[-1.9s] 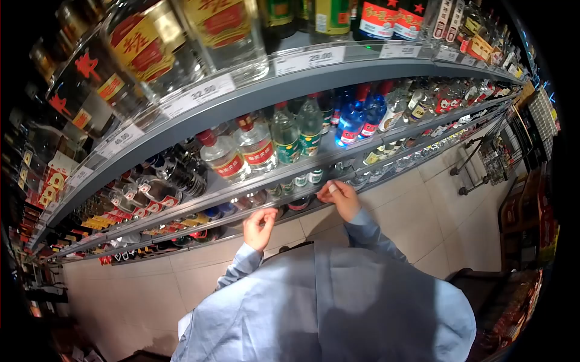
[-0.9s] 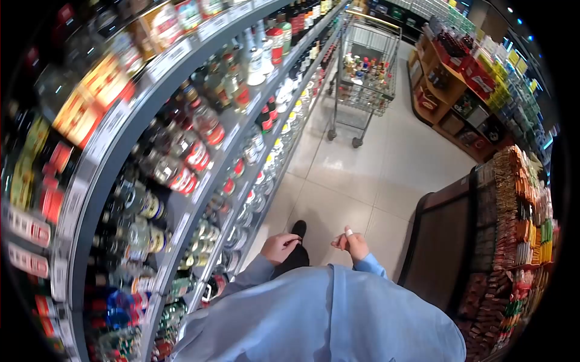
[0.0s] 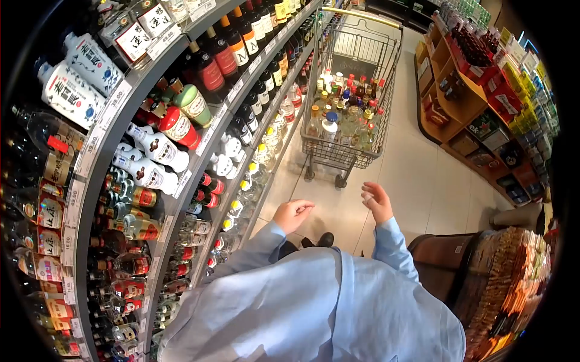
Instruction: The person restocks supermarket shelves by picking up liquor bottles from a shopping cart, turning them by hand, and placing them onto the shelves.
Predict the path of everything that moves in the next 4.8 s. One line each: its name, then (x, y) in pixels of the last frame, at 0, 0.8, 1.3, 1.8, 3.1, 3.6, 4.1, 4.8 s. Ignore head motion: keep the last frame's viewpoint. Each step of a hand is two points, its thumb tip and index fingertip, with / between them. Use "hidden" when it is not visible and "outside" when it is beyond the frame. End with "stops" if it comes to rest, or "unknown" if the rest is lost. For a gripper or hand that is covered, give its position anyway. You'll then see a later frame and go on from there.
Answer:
wire shopping cart: (350, 100) (350, 94) (337, 79) (336, 69) outside stops
white bottle with blue cap: (330, 127) (326, 122) (335, 125) (336, 124) (285, 48) (102, 18) (85, 28) (93, 61)
left hand: (311, 210)/(313, 206) (310, 133)/(309, 122) (300, 133)/(299, 127) (312, 123)/(315, 114) (297, 64)/(265, 47) (127, 31)/(82, 29) (103, 35)/(70, 37) (98, 68)/(74, 49)
right hand: (365, 196)/(366, 184) (323, 125)/(325, 111) (328, 127)/(330, 118) (333, 121)/(334, 114) (277, 31)/(274, 26) outside unknown

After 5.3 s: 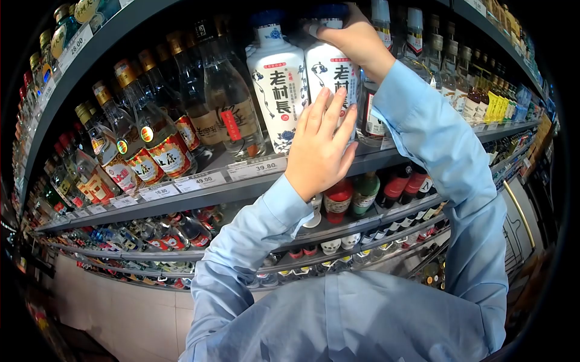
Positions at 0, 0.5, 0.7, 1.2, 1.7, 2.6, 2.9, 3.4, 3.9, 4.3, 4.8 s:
wire shopping cart: (509, 240) (509, 240) (509, 240) (509, 240) (509, 240) (454, 276) (458, 284) (450, 303) (430, 316) (422, 316) (411, 329)
clear bottle with gold cap and tan label: (414, 288) (414, 288) (414, 288) (414, 288) (414, 288) (414, 288) (414, 288) (414, 288) (414, 288) (414, 288) (356, 332)
left hand: (350, 143)/(357, 110) (347, 145)/(353, 112) (311, 135)/(310, 101) (305, 140)/(302, 102) (301, 164)/(303, 134) (363, 306)/(368, 300) (361, 332)/(367, 324) (350, 342)/(356, 332) (311, 351)/(321, 340) (304, 353)/(313, 341) (321, 349)/(331, 342)
right hand: (314, 27)/(324, 13) (319, 16)/outside (352, 49)/(365, 7) (330, 143)/(327, 109) (357, 156)/(357, 125) (406, 319)/(412, 321) (401, 324)/(411, 323) (385, 341)/(402, 332) (360, 353)/(380, 345) (368, 338)/(382, 332) (348, 333)/(355, 326)

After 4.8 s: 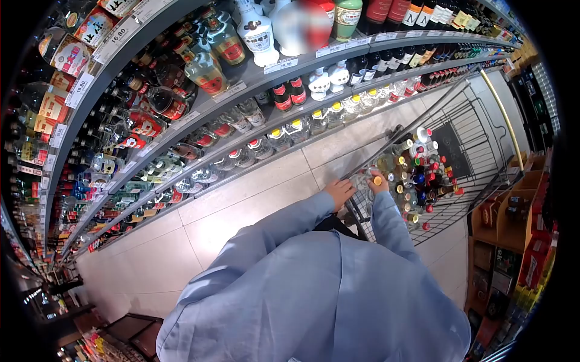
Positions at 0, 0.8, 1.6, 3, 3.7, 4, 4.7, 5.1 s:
wire shopping cart: (430, 167) (423, 166) (336, 152) stops
clear bottle with gold cap and tan label: (371, 183) (366, 192) (330, 170) outside outside outside outside outside
left hand: (345, 199)/(353, 189) (337, 212)/(346, 189) (301, 210)/(316, 180) outside outside outside outside outside
right hand: (365, 179)/(370, 171) (362, 193)/(369, 189) (354, 90)/(351, 98) unknown

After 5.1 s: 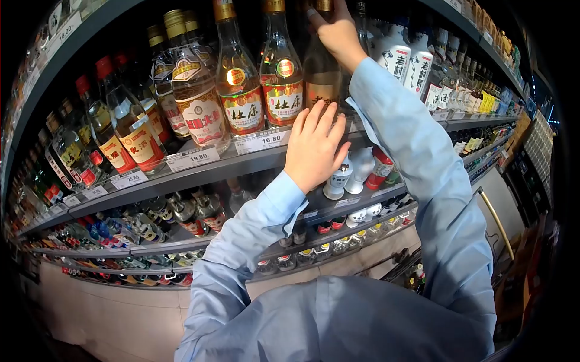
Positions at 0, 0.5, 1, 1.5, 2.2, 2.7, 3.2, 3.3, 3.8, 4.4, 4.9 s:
wire shopping cart: (412, 270) (412, 270) (412, 270) (412, 270) (412, 270) (446, 302) (436, 300) (436, 300) (427, 301) (408, 310) (400, 314)
clear bottle with gold cap and tan label: (323, 71) (321, 93) stops
red-capped bottle with gold and red label: hidden hidden (400, 337) (400, 337) (400, 337) (400, 337) (400, 337) (400, 337) (400, 337) (400, 337) (364, 352)
left hand: (345, 144)/(343, 119) (345, 241)/(348, 229) (370, 280)/(377, 274) (370, 299)/(378, 290) (379, 342)/(386, 334) (380, 325)/(382, 303) (364, 329)/(371, 317) (366, 329)/(370, 318) (360, 328)/(365, 318) (339, 332)/(344, 323) (329, 335)/(330, 328)
right hand: (311, 7)/outside (384, 190)/(388, 174) (376, 282)/(372, 275) (378, 307)/(385, 287) (384, 357)/(391, 329) (384, 335)/(394, 320) (377, 351)/(379, 347) (377, 350)/(378, 347) (368, 352)/(376, 350) (347, 359)/(356, 355) (367, 352)/(376, 351)

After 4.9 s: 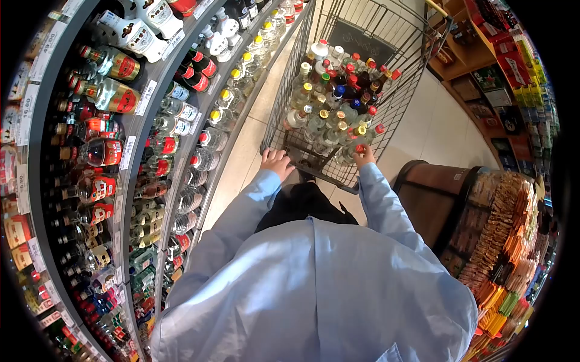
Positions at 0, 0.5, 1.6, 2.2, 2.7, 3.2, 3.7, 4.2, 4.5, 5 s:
wire shopping cart: (343, 91) (343, 86) (357, 30) stops
red-capped bottle with gold and red label: (350, 155) (349, 154) (299, 158) (247, 186) (241, 169) (244, 154) (152, 91) (105, 77) (104, 75) (103, 72)
left hand: (294, 167)/(287, 160) (294, 168)/(288, 159) (261, 159)/(323, 156) (213, 194)/(264, 181) (185, 205)/(228, 168) (194, 191)/(235, 157) (152, 133)/(163, 115) (121, 99)/(125, 86) (121, 103)/(123, 94) (120, 106)/(99, 110)
right hand: (353, 152)/(362, 145) (348, 151)/(351, 148) (288, 52)/(281, 70) (198, 91)/(209, 114) (217, 71)/(219, 86) (227, 67)/(230, 80) (106, 66)/(117, 66) (70, 81)/(77, 77) (77, 71)/(83, 68) (88, 64)/(86, 62)

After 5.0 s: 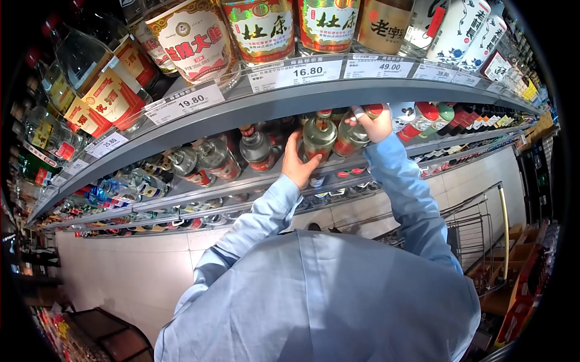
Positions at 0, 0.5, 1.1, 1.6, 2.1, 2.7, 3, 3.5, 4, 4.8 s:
red-capped bottle with gold and red label: (318, 136) (318, 134) (318, 135) (317, 135) (315, 137) (329, 162) (318, 187) (327, 192) (333, 192) (318, 151)
left hand: (320, 158)/(301, 131) (328, 157)/(307, 128) (329, 156)/(307, 131) (328, 158)/(307, 130) (326, 158)/(304, 131) (329, 198)/(319, 151) (273, 172)/(310, 170) (301, 178)/(325, 177) (315, 186)/(332, 172) (322, 166)/(322, 142)
right hand: (352, 107)/(352, 100) (351, 103)/(351, 96) (341, 109)/(342, 100) (348, 108)/(353, 99) (350, 124)/(374, 107) (325, 150)/(326, 145) (336, 146)/(333, 143) (358, 147)/(350, 146) (360, 149)/(356, 145) (311, 157)/(309, 147)

